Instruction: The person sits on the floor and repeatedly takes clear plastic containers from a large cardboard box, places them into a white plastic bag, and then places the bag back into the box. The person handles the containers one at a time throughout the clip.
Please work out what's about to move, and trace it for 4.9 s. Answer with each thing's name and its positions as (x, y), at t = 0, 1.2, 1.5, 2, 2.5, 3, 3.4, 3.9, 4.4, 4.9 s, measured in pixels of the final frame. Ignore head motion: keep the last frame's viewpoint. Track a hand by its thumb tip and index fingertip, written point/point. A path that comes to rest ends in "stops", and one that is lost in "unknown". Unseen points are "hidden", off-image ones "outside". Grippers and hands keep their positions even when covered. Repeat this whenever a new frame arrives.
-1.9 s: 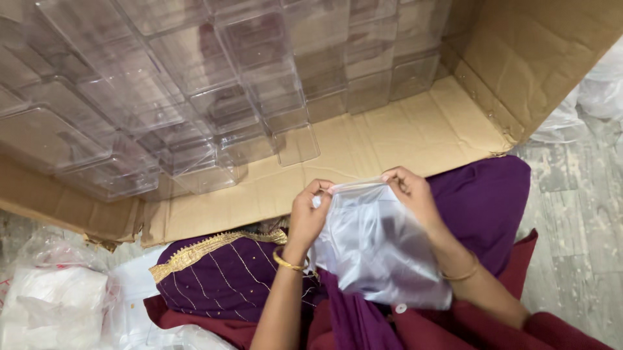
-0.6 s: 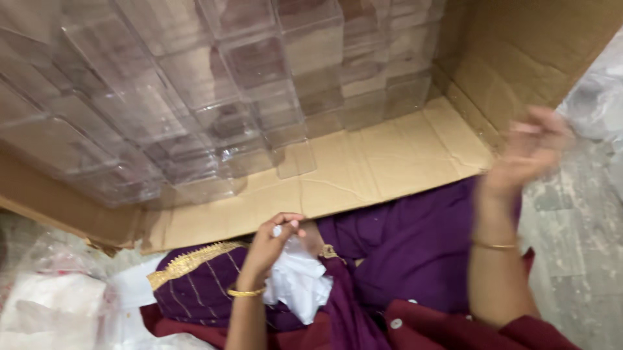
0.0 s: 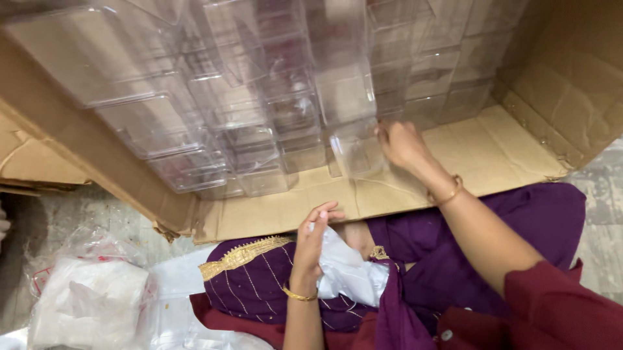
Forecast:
bunch of white plastic bags: (349, 270) (348, 280) (346, 279) (348, 281) (346, 281) (365, 293) (383, 301) (395, 309) (332, 260) (305, 234)
clear plastic container: hidden (347, 151) (348, 148) (388, 125) (407, 124) stops
clear plastic container: (357, 151) (316, 220) (312, 222) (314, 223) (323, 224) (354, 233) (386, 244) (400, 250) (403, 179) (411, 146)
clear plastic lid: hidden hidden hidden (357, 159) (372, 176) (379, 239) (427, 243) (426, 248) hidden hidden
left hand: (324, 212)/(333, 203) (274, 223)/(317, 201) (270, 222)/(315, 198) (273, 222)/(316, 200) (281, 222)/(322, 199) (320, 226)/(356, 208) (359, 228)/(377, 210) (383, 233)/(390, 212) (304, 200)/(287, 184) (261, 171)/(220, 159)
right hand: (377, 136)/(378, 135) (368, 170)/(369, 140) (362, 174)/(371, 129) (396, 143)/(407, 106) (371, 222)/(369, 192) (394, 239)/(382, 203) (418, 286)/(416, 192) (419, 296)/(408, 205) (393, 214)/(423, 153) (296, 159)/(305, 116)

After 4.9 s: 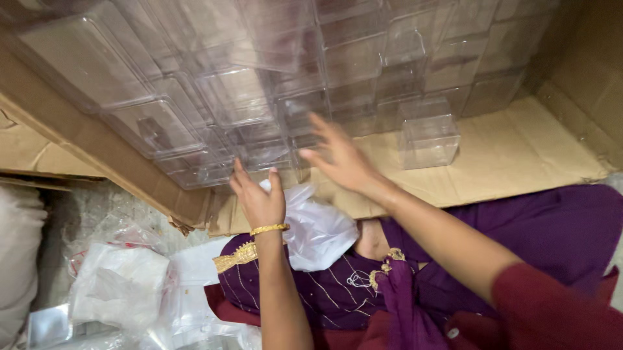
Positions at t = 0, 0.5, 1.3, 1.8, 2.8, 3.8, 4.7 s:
bunch of white plastic bags: (316, 231) (314, 237) (360, 273) (387, 295) (413, 311) (381, 246) (343, 277)
clear plastic container: (238, 102) (254, 132) (347, 204) (401, 247) (425, 253) (452, 190) (445, 164)
clear plastic container: hidden (372, 150) (372, 150) (372, 150) (372, 150) (372, 150) (316, 211)
left hand: (273, 168)/(234, 156) (279, 180)/(242, 159) (338, 231)/(332, 221) (374, 245)/(381, 218) (382, 229)/(422, 229) (396, 186)/(376, 173) (328, 249)/(289, 203)
right hand: (307, 157)/(317, 113) (284, 145)/(293, 112) (370, 209)/(372, 190) (415, 230)/(401, 213) (446, 303)/(458, 210) (430, 229)/(484, 164) (411, 228)/(408, 212)

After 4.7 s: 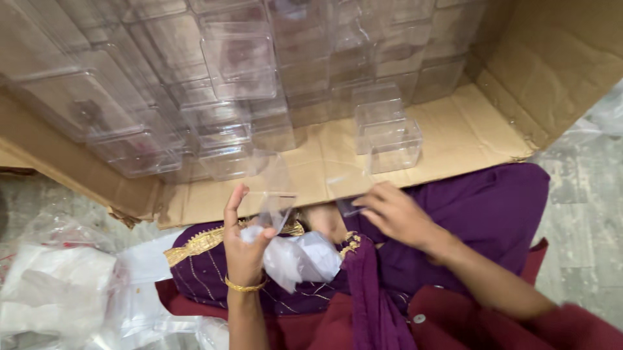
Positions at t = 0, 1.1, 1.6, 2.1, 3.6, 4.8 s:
bunch of white plastic bags: (300, 259) (321, 247) (320, 247) (370, 238) (346, 250) (387, 221)
clear plastic container: (270, 192) (407, 251) (409, 247) (406, 167) (406, 167) (605, 167)
clear plastic lid: (349, 192) (422, 248) (424, 247) hidden hidden hidden
translucent plastic bag: hidden hidden hidden hidden (423, 242) (596, 162)
left hand: (283, 231)/(244, 188) (417, 307)/(397, 205) (421, 295)/(400, 202) (358, 191)/(362, 182) (387, 201)/(376, 203) (396, 182)/(397, 169)
right hand: (367, 209)/(364, 194) (426, 299)/(418, 202) (418, 286)/(420, 198) (400, 186)/(426, 154) (488, 194)/(481, 205) outside/(618, 159)

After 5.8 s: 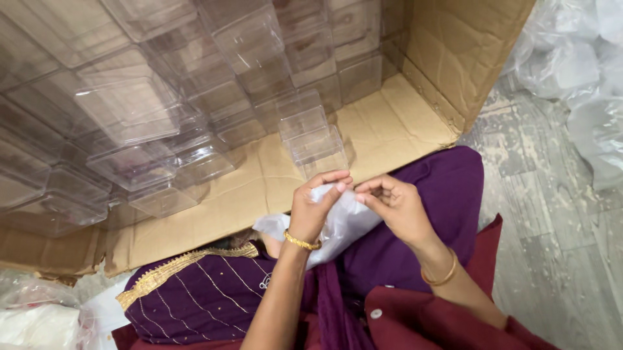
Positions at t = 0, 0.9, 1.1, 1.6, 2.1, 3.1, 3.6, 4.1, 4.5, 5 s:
bunch of white plastic bags: (341, 222) (335, 224) (315, 244) (294, 235) (278, 235) (334, 231) (325, 235) (291, 237) (302, 231) (289, 251)
clear plastic container: (308, 131) (308, 131) (308, 131) (308, 131) (308, 131) (308, 131) (308, 131) (308, 131) (330, 174) (356, 222)
clear plastic container: (320, 156) (320, 156) (320, 156) (331, 173) (367, 226) hidden hidden hidden hidden hidden
translucent plastic bag: hidden (347, 210) (337, 227) (347, 208) (367, 221) hidden hidden hidden hidden hidden
translucent plastic bag: hidden hidden hidden hidden hidden hidden (338, 218) (351, 210) (337, 174) (357, 219)
left hand: (341, 185)/(345, 177) (337, 190)/(343, 191) (305, 189)/(315, 199) (296, 160)/(294, 151) (324, 179)/(329, 177) (342, 186)/(347, 183) (334, 195)/(334, 201) (303, 166)/(299, 166) (291, 156)/(290, 137) (305, 191)/(311, 187)
right hand: (360, 196)/(358, 185) (365, 187)/(361, 184) (366, 191)/(363, 206) (356, 142)/(350, 133) (369, 184)/(352, 194) (342, 201)/(338, 185) (344, 186)/(338, 178) (375, 140)/(368, 143) (349, 135)/(344, 124) (359, 179)/(356, 175)

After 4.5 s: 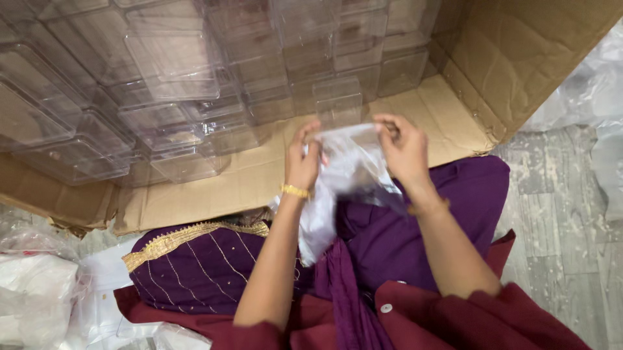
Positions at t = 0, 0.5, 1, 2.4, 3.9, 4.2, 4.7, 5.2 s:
bunch of white plastic bags: (316, 219) (299, 237) (340, 223) (329, 223) (290, 243) (271, 225) (243, 220) (249, 226)
clear plastic container: (337, 97) (337, 97) (337, 97) (337, 97) (355, 263) (512, 169) (574, 87) hidden
clear plastic container: (355, 165) (372, 217) (425, 216) hidden hidden hidden hidden hidden
translucent plastic bag: (360, 167) (372, 215) (422, 215) hidden hidden hidden hidden hidden
translucent plastic bag: hidden hidden hidden (348, 211) (345, 257) (508, 166) (574, 86) hidden
left hand: (317, 142)/(318, 123) (324, 179)/(330, 177) (378, 176)/(377, 170) (340, 163)/(342, 164) (347, 161)/(346, 159) (243, 169)/(224, 151) (189, 168)/(150, 157) (198, 171)/(163, 158)
right hand: (380, 130)/(377, 117) (379, 175)/(377, 171) (476, 179)/(449, 170) (375, 164)/(368, 165) (377, 209)/(349, 212) (559, 180)/(532, 172) (544, 88)/(586, 80) (199, 89)/(192, 28)

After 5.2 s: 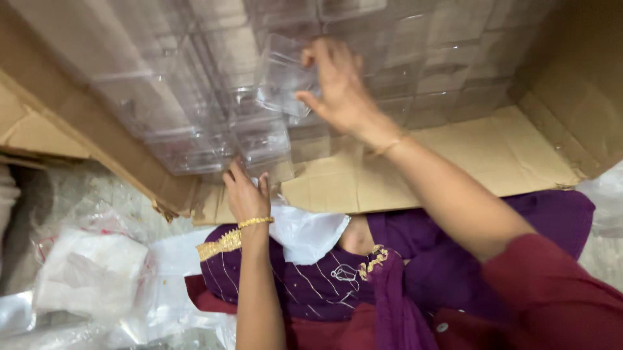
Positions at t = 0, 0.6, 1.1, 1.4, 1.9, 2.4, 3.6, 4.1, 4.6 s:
bunch of white plastic bags: (307, 233) (330, 239) (335, 245) (325, 231) (328, 162) (335, 264) (361, 310) (310, 262) (319, 239)
clear plastic container: (287, 76) (367, 132) (381, 128) (381, 128) (385, 147) (397, 140) stops
clear plastic container: (268, 170) (328, 161) (338, 147) (344, 148) (345, 156) (346, 164) (395, 232) (358, 172) (354, 160)
clear plastic container: hidden hidden hidden hidden hidden hidden (345, 169) (345, 169) (299, 162)
left hand: (266, 175)/(238, 160) (318, 168)/(296, 151) (324, 164)/(315, 140) (319, 140)/(303, 118) (313, 80)/(312, 51) (327, 182)/(315, 157) (381, 232)/(369, 193) (266, 207)/(259, 203) (289, 166)/(273, 153)
right hand: (293, 100)/(303, 47) (378, 143)/(374, 114) (412, 96)/(427, 60) (417, 64)/outside (398, 160)/(390, 125) (401, 92)/(398, 51) (399, 254)/(408, 188) (346, 199)/(382, 151) (375, 215)/(377, 198)

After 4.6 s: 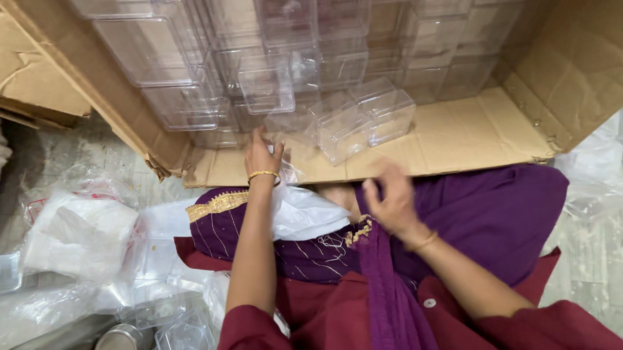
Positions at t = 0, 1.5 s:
bunch of white plastic bags: (307, 214) (346, 283)
clear plastic container: (290, 134) (381, 217)
left hand: (281, 142)/(265, 128) (344, 193)/(380, 196)
right hand: (361, 188)/(363, 172) (409, 188)/(408, 185)

